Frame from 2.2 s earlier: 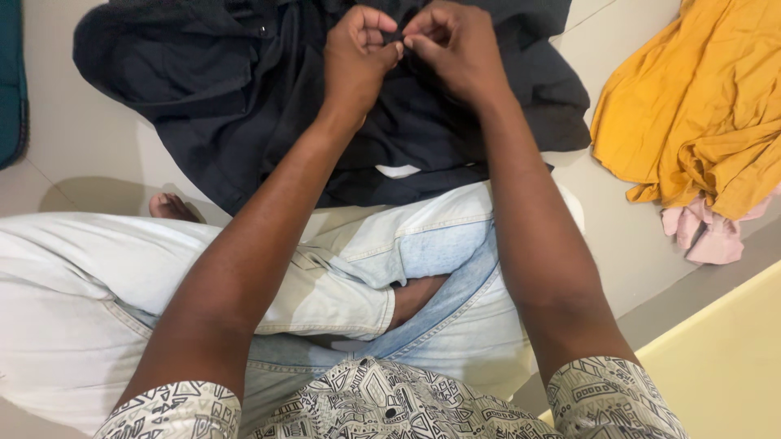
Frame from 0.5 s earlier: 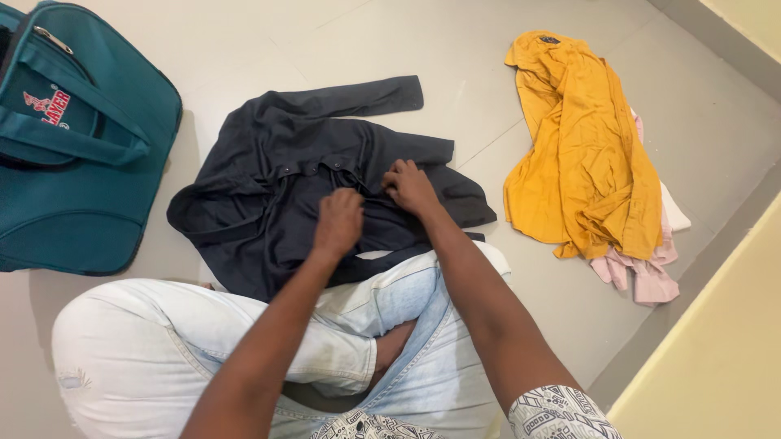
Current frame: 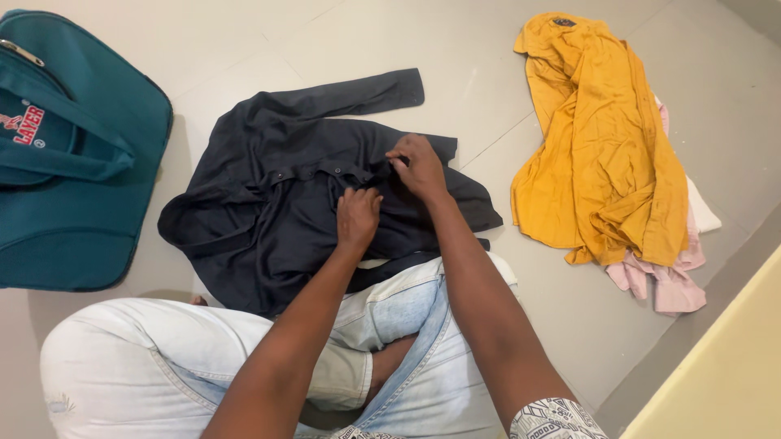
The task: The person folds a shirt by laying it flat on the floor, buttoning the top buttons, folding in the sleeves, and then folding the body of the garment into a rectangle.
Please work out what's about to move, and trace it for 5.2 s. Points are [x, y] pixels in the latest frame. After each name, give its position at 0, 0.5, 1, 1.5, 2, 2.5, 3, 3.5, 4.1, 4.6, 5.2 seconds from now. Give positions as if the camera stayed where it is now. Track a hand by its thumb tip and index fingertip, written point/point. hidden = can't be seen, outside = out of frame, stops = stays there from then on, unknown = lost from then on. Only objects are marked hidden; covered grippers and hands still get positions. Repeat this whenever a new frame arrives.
left hand: [379, 197]/[375, 196] [385, 213]/[371, 183] [372, 193]/[371, 188] [372, 197]/[373, 192] [380, 186]/[385, 181] [382, 184]/[381, 179] [380, 181]/[378, 177] stops
right hand: [393, 162]/[393, 156] [397, 165]/[395, 157] [397, 167]/[398, 162] [399, 165]/[400, 162] [398, 170]/[399, 168] [389, 177]/[389, 174] stops

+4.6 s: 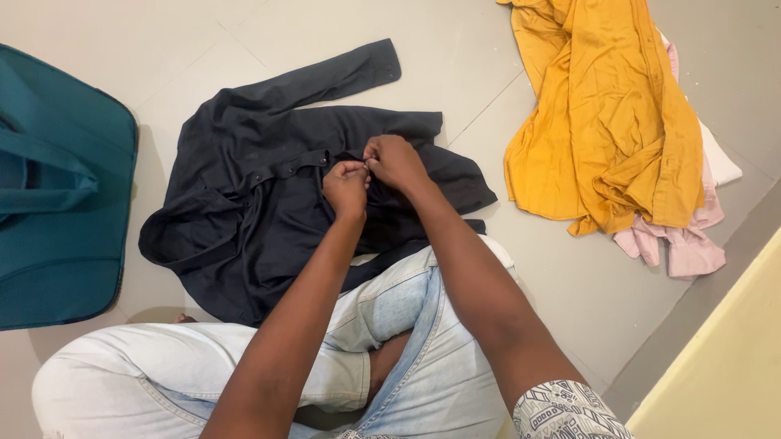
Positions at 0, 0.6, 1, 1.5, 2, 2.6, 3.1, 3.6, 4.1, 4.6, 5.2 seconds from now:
dark long-sleeved shirt: [310, 198] [310, 196] [310, 196] [309, 197] [310, 197] [311, 196] [313, 195] [313, 194] [313, 194] [339, 185] [346, 179]
left hand: [365, 168]/[364, 165] [364, 165]/[363, 163] [365, 166]/[364, 163] [362, 163]/[362, 161] [360, 154]/[357, 160] [362, 155]/[354, 158] [364, 157]/[357, 156] [367, 156]/[358, 152] [367, 156]/[354, 147] [227, 166]/[211, 157] [214, 213]/[155, 210]
right hand: [370, 159]/[372, 154] [372, 161]/[371, 157] [373, 162]/[372, 157] [371, 162]/[370, 155] [372, 161]/[374, 156] [377, 156]/[379, 154] [378, 156]/[379, 152] [377, 152]/[378, 150] [377, 150]/[376, 152] [488, 118]/[494, 111] [502, 124]/[529, 106]

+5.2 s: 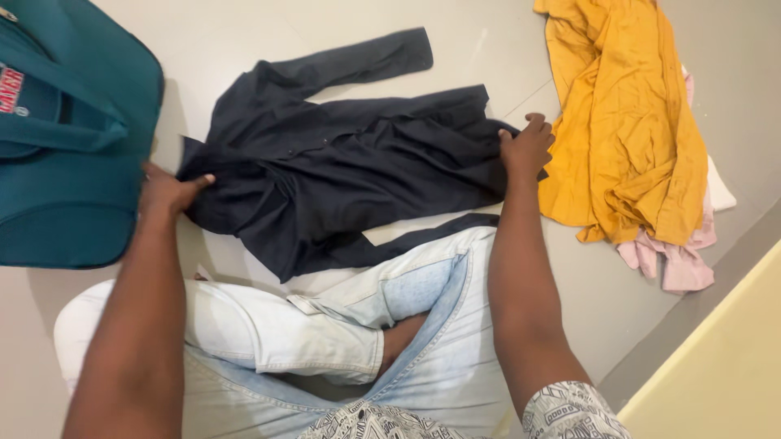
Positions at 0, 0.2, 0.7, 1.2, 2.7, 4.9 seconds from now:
dark long-sleeved shirt: [354, 165] [353, 163] [333, 187] [332, 176] [332, 224] [330, 118]
left hand: [211, 181]/[148, 170] [245, 211]/[179, 202] [238, 232]/[222, 209] [250, 222]/[220, 197] [182, 206]/[210, 181] [244, 141]/[211, 144]
right hand: [502, 135]/[527, 122] [477, 144]/[490, 134] [420, 219]/[419, 208] [387, 247]/[390, 228] [525, 215]/[508, 209] outside

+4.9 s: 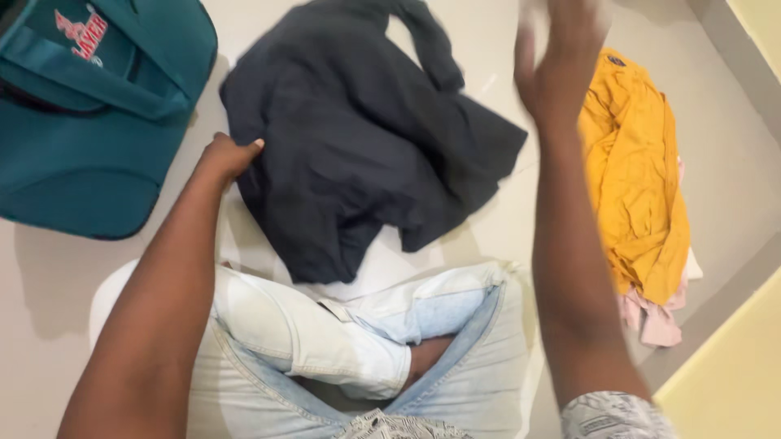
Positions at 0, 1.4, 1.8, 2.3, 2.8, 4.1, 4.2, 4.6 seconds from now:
dark long-sleeved shirt: [360, 140] [375, 175] [370, 172] [383, 188] [376, 166] [374, 190] [370, 194] [360, 175]
left hand: [264, 141]/[220, 133] [242, 132]/[225, 141] [220, 162]/[180, 150] [329, 106]/[328, 80] [321, 64]/[291, 40] [242, 282]/[256, 253] [256, 292]/[260, 259] [259, 196]/[234, 192]
right hand: [521, 72]/[540, 53] [500, 187]/[520, 182] [480, 191]/[506, 177] [486, 168]/[509, 145] [513, 159]/[523, 156] [484, 230]/[491, 233] [492, 216]/[499, 219] [421, 205]/[432, 171]

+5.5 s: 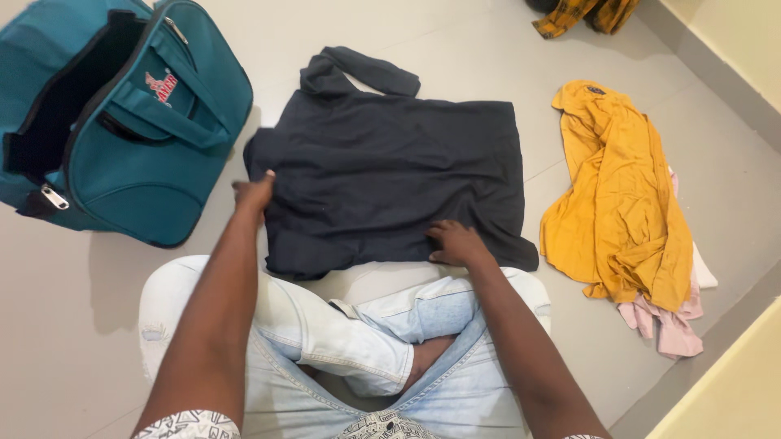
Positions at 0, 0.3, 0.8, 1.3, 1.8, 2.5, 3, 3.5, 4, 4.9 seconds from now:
dark long-sleeved shirt: [390, 180] [401, 188] [397, 183] [401, 183] [389, 185] [380, 199] [388, 184] [393, 182] [387, 178] [415, 159]
left hand: [271, 175]/[241, 186] [297, 201]/[279, 192] [305, 237]/[285, 230] [331, 248]/[313, 194] [304, 194]/[322, 179] [302, 276]/[297, 262] [282, 202]/[268, 196] [275, 165]/[266, 172] [290, 130]/[271, 125] [388, 128]/[376, 104]
right hand: [434, 260]/[429, 232] [503, 240]/[524, 235] [522, 231]/[526, 230] [362, 300]/[369, 280] [424, 228]/[406, 225] [446, 383]/[423, 334] [475, 296]/[456, 285] [516, 212]/[544, 218] [506, 179]/[528, 166] [483, 145]/[493, 128]

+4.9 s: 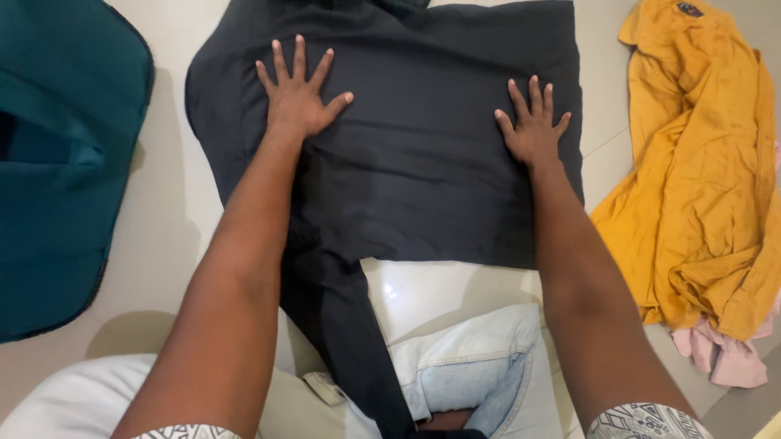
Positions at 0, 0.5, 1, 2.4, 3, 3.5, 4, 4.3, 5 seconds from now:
dark long-sleeved shirt: [397, 140] [380, 148] [384, 135] [356, 208] [341, 314] [332, 221] [347, 188] [359, 206] [338, 180]
teal duffel bag: [61, 159] [44, 168] outside stops
left hand: [351, 96]/[328, 49] [183, 97]/[167, 68] [221, 158]/[186, 177] [224, 303]/[208, 306] [300, 362]/[299, 321] [213, 280]/[233, 255] [202, 281]/[220, 247] [213, 277]/[222, 246] [138, 222]/[140, 212]
right hand: [497, 113]/[513, 81] [475, 198]/[483, 170] [549, 207]/[570, 218] [553, 284]/[578, 273] outside [470, 283]/[466, 241] [386, 355]/[389, 343] [383, 325]/[394, 293] [517, 252]/[510, 234]

